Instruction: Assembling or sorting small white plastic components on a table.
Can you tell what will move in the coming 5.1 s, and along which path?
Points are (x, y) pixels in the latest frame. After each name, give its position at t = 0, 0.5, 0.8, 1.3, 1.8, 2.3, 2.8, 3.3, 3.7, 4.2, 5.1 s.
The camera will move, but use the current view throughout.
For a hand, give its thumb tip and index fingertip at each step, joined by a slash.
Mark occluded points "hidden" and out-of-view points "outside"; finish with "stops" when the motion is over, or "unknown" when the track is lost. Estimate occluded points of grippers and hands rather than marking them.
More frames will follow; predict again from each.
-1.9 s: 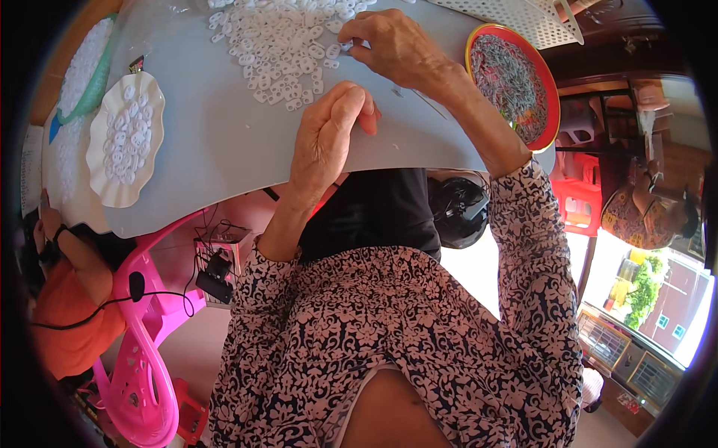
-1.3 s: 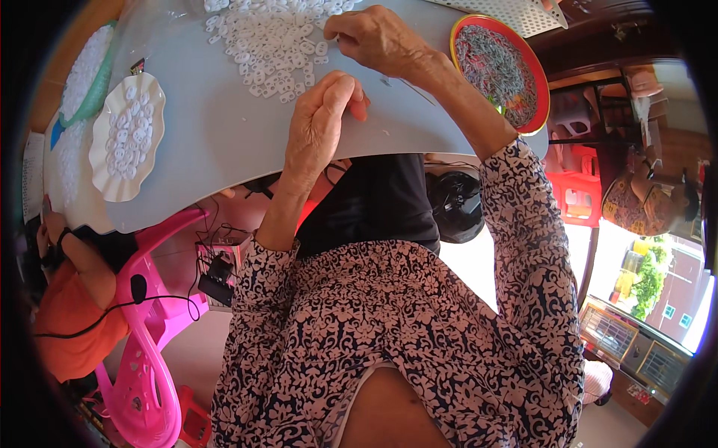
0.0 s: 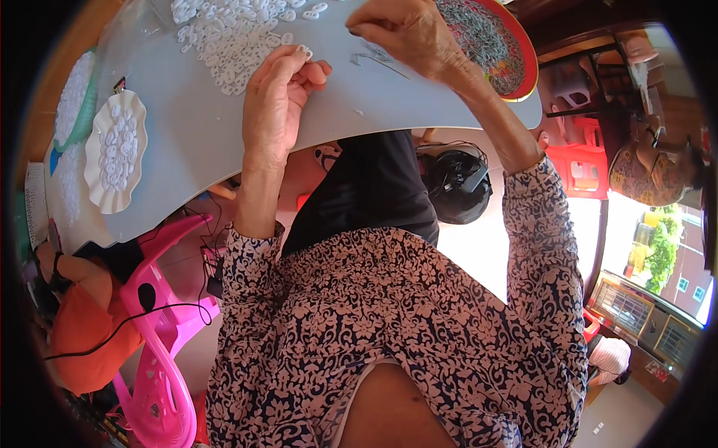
small white plastic clip half: (305, 52) (313, 60) (315, 60) (322, 64) (329, 67) (329, 68) (337, 70) (335, 66) (336, 65) (347, 57) (348, 57)
left hand: (299, 52)/(313, 54) (310, 62)/(322, 64) (310, 62)/(324, 67) (317, 65)/(328, 71) (327, 70)/(332, 73) (329, 69)/(336, 74) (337, 73)/(340, 81) (335, 69)/(342, 73) (336, 67)/(341, 74) (289, 47)/(287, 39) (306, 45)/(308, 37)
right hand: (358, 35)/(355, 30) (367, 58)/(366, 57) (375, 60)/(376, 57) (344, 55)/(339, 57) (347, 60)/(340, 46) (346, 62)/(343, 45) (347, 63)/(344, 67) (352, 54)/(343, 65) (345, 59)/(341, 65) (350, 53)/(347, 60) (354, 61)/(347, 54)

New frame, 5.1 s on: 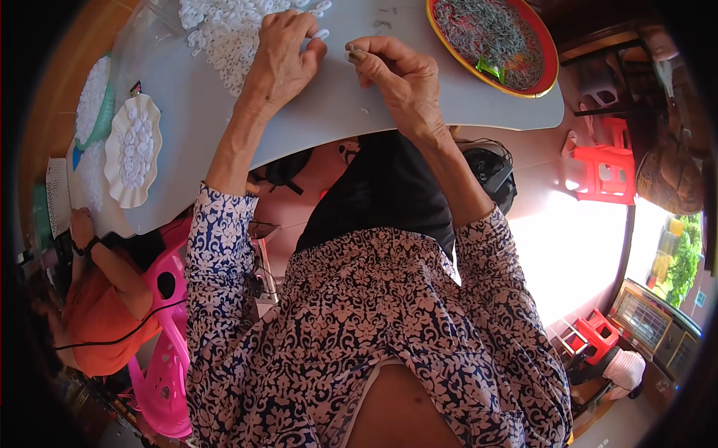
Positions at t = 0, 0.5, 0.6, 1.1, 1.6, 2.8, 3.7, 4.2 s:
small white plastic clip half: (350, 54) (343, 65) (344, 64) (346, 61) (342, 62) (348, 70) hidden hidden
small white plastic clip half: (321, 35) (336, 47) (337, 47) (345, 47) (341, 53) (348, 64) hidden hidden
left hand: (311, 43)/(313, 35) (329, 44)/(334, 57) (331, 47)/(334, 59) (337, 49)/(337, 63) (329, 51)/(333, 65) (336, 59)/(334, 84) (301, 78)/(322, 97) (302, 75)/(324, 98)
right hand: (355, 57)/(349, 50) (352, 63)/(353, 41) (352, 63)/(352, 38) (358, 57)/(352, 40) (339, 71)/(340, 49) (350, 66)/(349, 65) outside (308, 49)/(310, 46)

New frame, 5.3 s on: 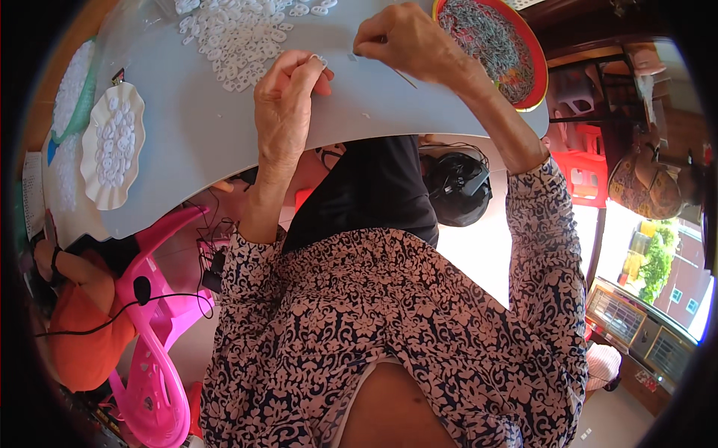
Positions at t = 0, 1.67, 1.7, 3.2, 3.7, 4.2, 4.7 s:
small white plastic clip half: (320, 60) (346, 78) (346, 78) (349, 73) (348, 62) (349, 73) (356, 63)
small metal spring: (355, 55) (352, 73) (351, 73) (354, 68) hidden hidden hidden
left hand: (316, 60)/(324, 68) (346, 77)/(346, 87) (346, 77)/(346, 87) (349, 72)/(350, 77) (353, 65)/(353, 71) (263, 32)/(268, 26) (309, 39)/(317, 37)
right hand: (365, 41)/(365, 39) (361, 67)/(355, 52) (361, 67)/(355, 53) (362, 58)/(356, 68) (359, 59)/(354, 63) (357, 67)/(349, 71) (363, 64)/(352, 60)

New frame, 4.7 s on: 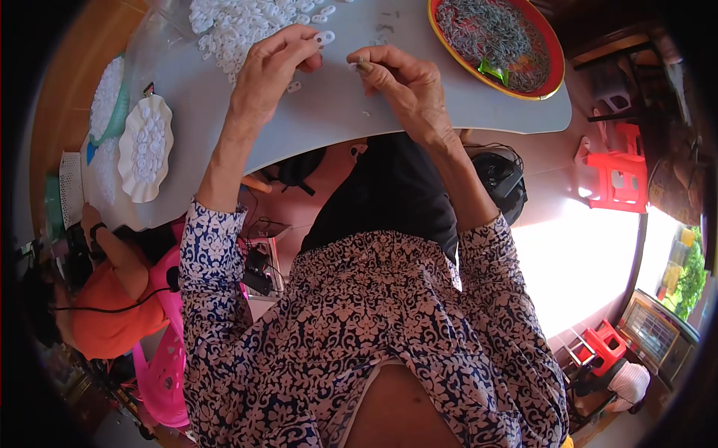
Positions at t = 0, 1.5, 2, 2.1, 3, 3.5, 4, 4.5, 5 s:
small white plastic clip half: (355, 67) (356, 63) (352, 69) (349, 70) (351, 73) (348, 71) (350, 80) (352, 88) (356, 90)
small white plastic clip half: (324, 38) (344, 64) (342, 62) (342, 62) (350, 60) (348, 60) (350, 71) (352, 82) (355, 86)
left hand: (312, 48)/(321, 46) (336, 66)/(349, 60) (340, 72)/(344, 75) (331, 65)/(338, 72) (339, 58)/(346, 72) (333, 57)/(339, 77) (339, 74)/(342, 79) (343, 91)/(349, 84) (339, 82)/(340, 94)
right hand: (360, 67)/(353, 65) (364, 65)/(362, 63) (361, 69)/(356, 62) (360, 71)/(355, 61) (365, 70)/(362, 56) (352, 79)/(353, 57) (346, 88)/(351, 70) (349, 96)/(358, 83) (349, 98)/(360, 89)

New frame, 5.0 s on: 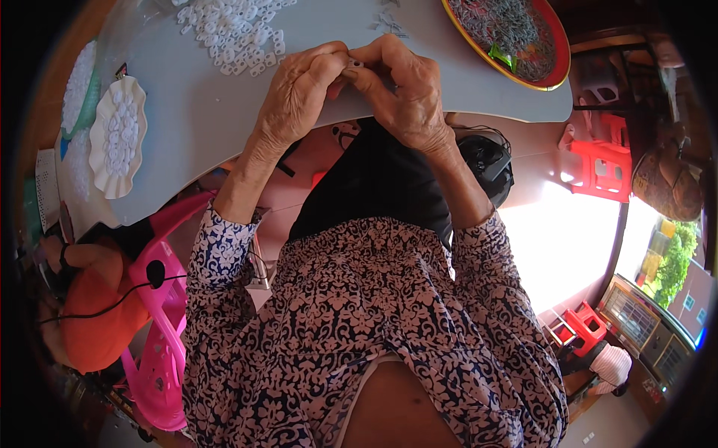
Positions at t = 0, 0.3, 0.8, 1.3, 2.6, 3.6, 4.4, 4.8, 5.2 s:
small white plastic clip half: hidden hidden hidden hidden (311, 36) (304, 49) (328, 25) (337, 22) (331, 24)
left hand: (336, 55)/(335, 69) (344, 48)/(345, 63) (333, 65)/(333, 78) (333, 64)/(338, 78) (285, 54)/(298, 61) (273, 37)/(281, 34) (322, 25)/(334, 27) (317, 15)/(345, 28) (316, 25)/(333, 35)
right hand: (348, 73)/(360, 63) (352, 61)/(356, 55) outside outside (315, 34)/(307, 24) (320, 43)/(309, 35) (333, 20)/(332, 23) (347, 17)/(346, 17) outside

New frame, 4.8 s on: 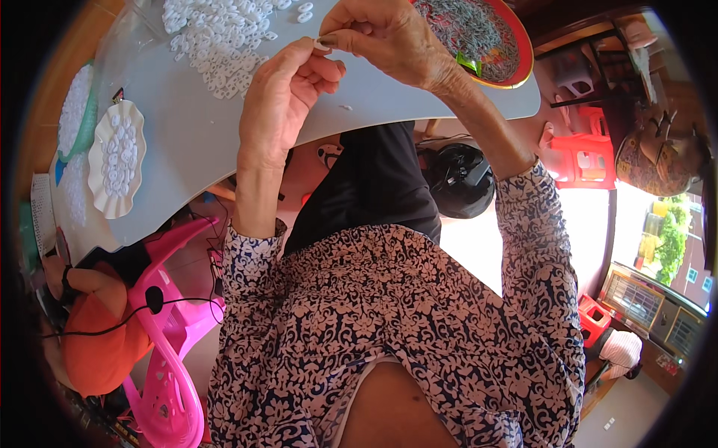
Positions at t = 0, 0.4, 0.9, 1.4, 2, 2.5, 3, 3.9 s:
small white plastic clip half: (321, 46) (315, 48) (326, 81) (328, 82) (329, 82) (330, 79) (319, 76) (324, 81)
small metal spring: hidden hidden hidden hidden hidden hidden (322, 52) (329, 73)
left hand: (303, 40)/(328, 51) (302, 49)/(317, 58) (319, 76)/(326, 88) (322, 78)/(325, 91) (324, 81)/(326, 91) (325, 77)/(327, 88) (314, 75)/(320, 84) (316, 78)/(322, 86)
right hand: (329, 40)/(329, 41) (365, 16)/(364, 12) (361, 33)/(357, 35) (348, 29)/(348, 31) (337, 36)/(335, 33) (327, 39)/(327, 34) (334, 50)/(336, 47) (334, 63)/(330, 65)

